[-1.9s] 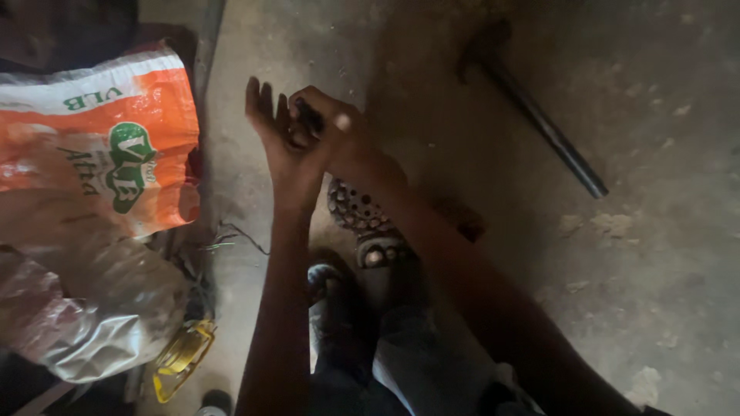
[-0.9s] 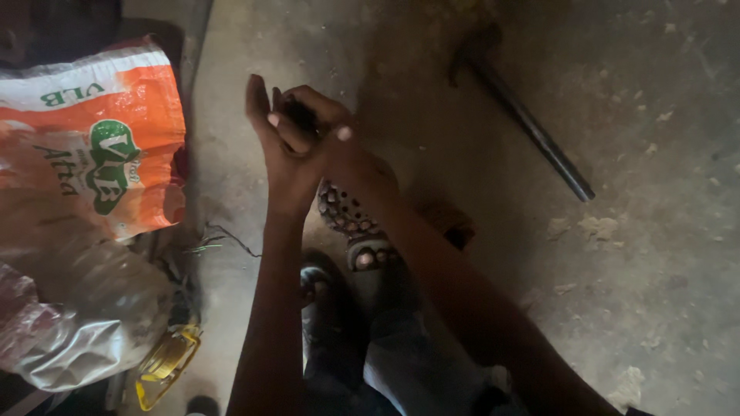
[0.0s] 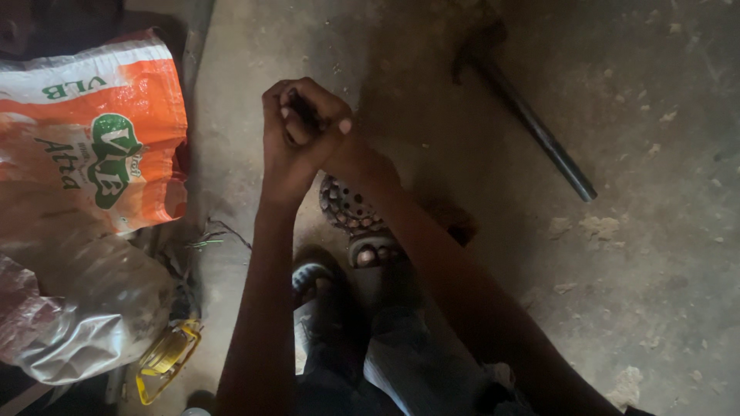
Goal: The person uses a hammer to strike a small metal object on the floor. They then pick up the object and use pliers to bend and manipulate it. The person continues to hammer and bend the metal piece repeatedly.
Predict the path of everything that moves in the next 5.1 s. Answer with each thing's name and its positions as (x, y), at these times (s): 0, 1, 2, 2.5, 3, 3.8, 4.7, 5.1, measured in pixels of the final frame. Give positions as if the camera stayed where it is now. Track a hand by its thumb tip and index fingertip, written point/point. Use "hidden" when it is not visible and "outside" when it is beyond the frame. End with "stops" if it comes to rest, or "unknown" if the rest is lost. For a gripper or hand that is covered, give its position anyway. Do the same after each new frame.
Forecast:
dark metal snips (pliers): (304, 111) (303, 91) (295, 94) hidden hidden (334, 134) (293, 128) (174, 129)
left hand: (342, 123)/(297, 81) (344, 75)/(306, 72) (330, 68)/(302, 76) (309, 83)/(288, 73) (305, 101)/(290, 90) (309, 73)/(326, 69) outside/(248, 23) outside/(81, 28)
right hand: (282, 109)/(286, 106) (310, 96)/(294, 78) (311, 92)/(291, 95) (301, 78)/(282, 94) unknown

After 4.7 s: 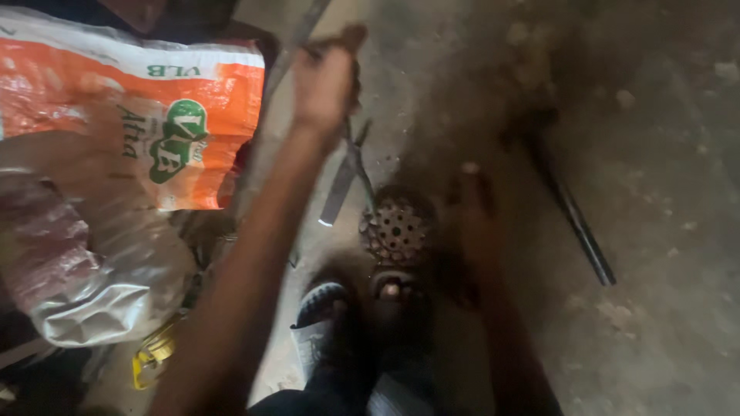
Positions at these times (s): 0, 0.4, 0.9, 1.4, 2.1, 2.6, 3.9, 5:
dark metal snips (pliers): (355, 156) (269, 132) (413, 157) (402, 179) (399, 195) (409, 192) (411, 196) (376, 161)
left hand: (345, 34)/(345, 60) outside/(229, 33) (392, 45)/(387, 65) (357, 104)/(367, 118) (377, 148)/(375, 150) (353, 177)/(361, 177) (398, 143)/(390, 145) (414, 199)/(350, 126)
right hand: (453, 179)/(447, 176) (421, 197)/(416, 192) (480, 207)/(484, 182) (441, 251)/(444, 235) (449, 234)/(444, 250) (482, 229)/(481, 246) (439, 225)/(444, 225) (382, 158)/(382, 128)

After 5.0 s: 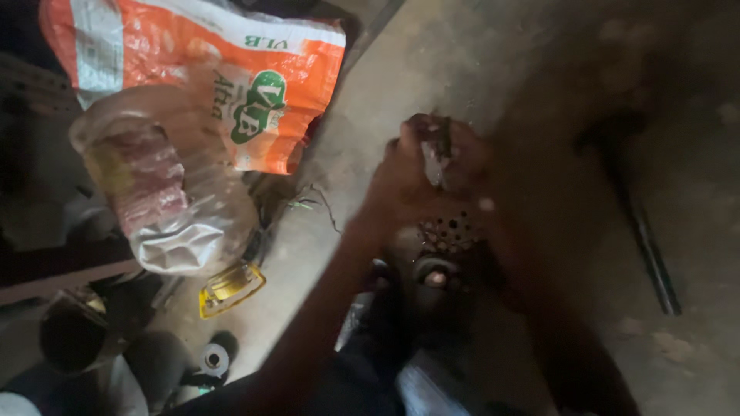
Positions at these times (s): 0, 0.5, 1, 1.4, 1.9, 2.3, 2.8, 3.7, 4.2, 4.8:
dark metal snips (pliers): (442, 148) (457, 136) (455, 133) (444, 134) (445, 137) (439, 173) (440, 124) (471, 149) (591, 186) (600, 208)
round perforated metal disc: (449, 224) (449, 224) (449, 224) (449, 224) (449, 224) (449, 224) (449, 224) (449, 224) (456, 218) (464, 222)
left hand: (478, 188)/(423, 110) (500, 163)/(470, 122) (491, 172)/(460, 114) (487, 154)/(455, 110) (485, 150)/(455, 94) (486, 148)/(451, 117) (482, 142)/(451, 110) (430, 100)/(437, 113) (434, 223)/(424, 203) (463, 130)/(493, 157)
right hand: (447, 147)/(451, 118) (451, 129)/(456, 105) (431, 139)/(425, 117) (439, 123)/(440, 105) (447, 126)/(437, 104) (437, 132)/(433, 119) (436, 128)/(432, 126) (560, 170)/(528, 167) (630, 188)/(597, 177) (632, 207)/(595, 194)

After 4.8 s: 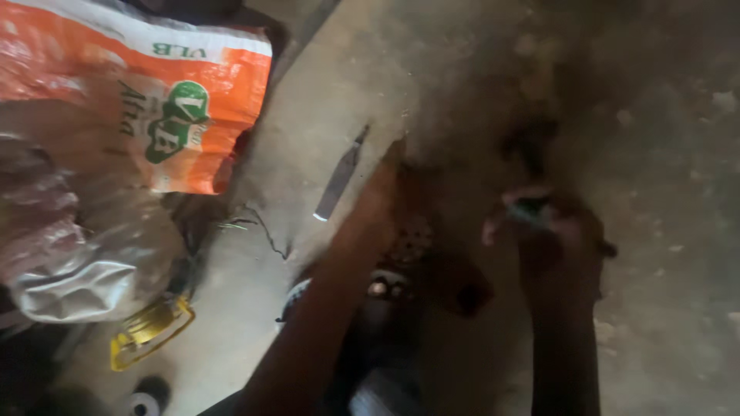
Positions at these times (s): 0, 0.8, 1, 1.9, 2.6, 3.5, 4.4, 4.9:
dark metal snips (pliers): (526, 213) (445, 192) (436, 195) (420, 184) (403, 175) (405, 161) (420, 152) hidden
left hand: (398, 140)/(430, 165) (453, 155)/(455, 141) (446, 162)/(452, 152) (429, 233)/(425, 138) (408, 210)/(392, 120) (413, 203)/(396, 122) (409, 197)/(410, 177) (455, 218)/(410, 113)
right hand: (553, 211)/(521, 200) (456, 222)/(440, 218) (444, 226)/(431, 219) (401, 197)/(416, 166) (364, 194)/(417, 119) (375, 160)/(408, 111) (404, 153)/(410, 137) (445, 188)/(403, 122)

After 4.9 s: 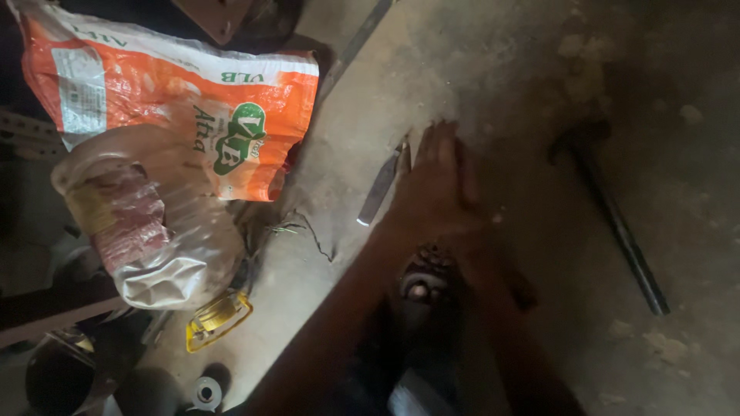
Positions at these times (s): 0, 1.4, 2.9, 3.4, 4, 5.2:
dark metal snips (pliers): hidden (470, 153) (499, 179) (514, 205) (508, 211) (570, 184)
round perforated metal disc: (435, 247) (435, 247) (449, 241) stops
left hand: (498, 221)/(449, 120) (499, 185)/(490, 131) (437, 216)/(432, 191) (439, 218)/(439, 202) (434, 221)/(441, 196) (434, 224)/(432, 205)
right hand: (486, 191)/(443, 129) (456, 148)/(455, 131) (530, 158)/(534, 139) (512, 197)/(534, 164) (527, 209)/(530, 193) (590, 207)/(610, 143)

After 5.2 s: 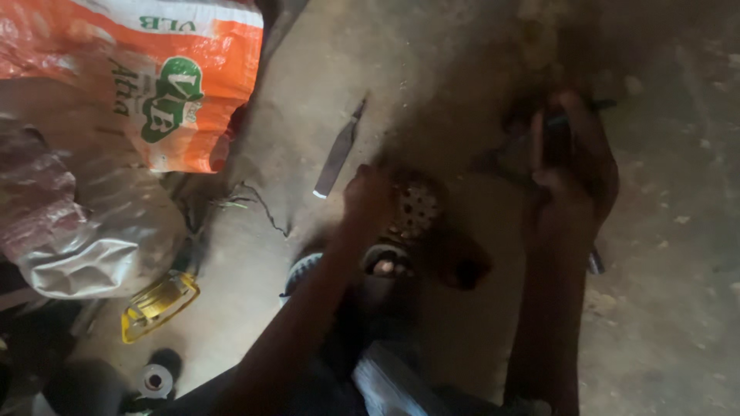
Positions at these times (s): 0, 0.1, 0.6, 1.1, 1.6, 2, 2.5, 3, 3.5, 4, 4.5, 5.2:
dark metal snips (pliers): (526, 150) (516, 151) (507, 176) (527, 182) (452, 155) (441, 155) (433, 154) (431, 173) (430, 171) (410, 130) (429, 122) (424, 104)
left hand: (393, 193)/(391, 174) (394, 196)/(389, 178) (399, 196)/(396, 175) (406, 172)/(398, 163) (402, 160)/(411, 140) (435, 146)/(441, 122) (437, 134)/(430, 124) (423, 148)/(435, 127) (427, 152)/(439, 130) (397, 160)/(410, 124) (440, 149)/(407, 96) (456, 161)/(421, 80)
right hand: (543, 173)/(565, 108) (535, 180)/(556, 111) (522, 181)/(532, 114) (548, 196)/(561, 136) (464, 168)/(469, 115) (440, 165)/(442, 127) (452, 192)/(455, 151) (438, 206)/(443, 169) (451, 195)/(455, 155) (418, 150)/(415, 96) (456, 143)/(445, 95) (479, 117)/(426, 68)

